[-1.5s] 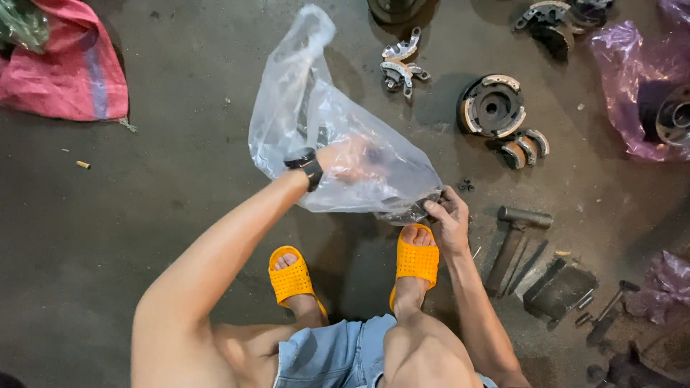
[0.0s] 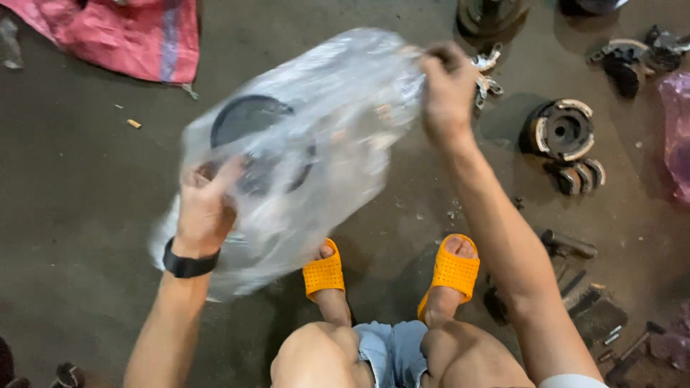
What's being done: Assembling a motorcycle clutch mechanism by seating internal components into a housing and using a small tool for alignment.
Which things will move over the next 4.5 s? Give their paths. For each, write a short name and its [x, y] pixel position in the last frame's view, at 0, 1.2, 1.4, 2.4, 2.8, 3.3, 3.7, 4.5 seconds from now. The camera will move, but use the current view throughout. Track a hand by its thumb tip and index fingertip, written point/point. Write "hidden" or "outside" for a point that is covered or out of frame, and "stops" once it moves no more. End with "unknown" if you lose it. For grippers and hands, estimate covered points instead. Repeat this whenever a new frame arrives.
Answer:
clear plastic bag: [307, 145] [447, 65] outside [343, 47] [343, 58] stops
black round clutch housing: [262, 145] [266, 169] [278, 190] [351, 81] stops
round clutch shoe plate assembly: hidden [260, 174] [258, 189] [352, 80] [345, 77] [338, 79] [409, 165] [489, 299]
small clear plastic packet: hidden [395, 139] [407, 151] stops
small metal cylinder: hidden hidden [268, 159] hidden hidden [283, 169] [299, 144] [343, 182]
left hand: [241, 181]/[234, 148] [255, 191]/[247, 177] [260, 210]/[256, 199] [337, 85]/[334, 88] [300, 113]/[303, 109] [321, 197]/[306, 164] [301, 169]/[294, 135] [409, 275]/[425, 249]
right hand: [414, 64]/[415, 64] outside outside [381, 154]/[382, 149] [375, 107]/[370, 93] [343, 98]/[345, 82] [396, 200]/[430, 166] [485, 325]/[504, 293]

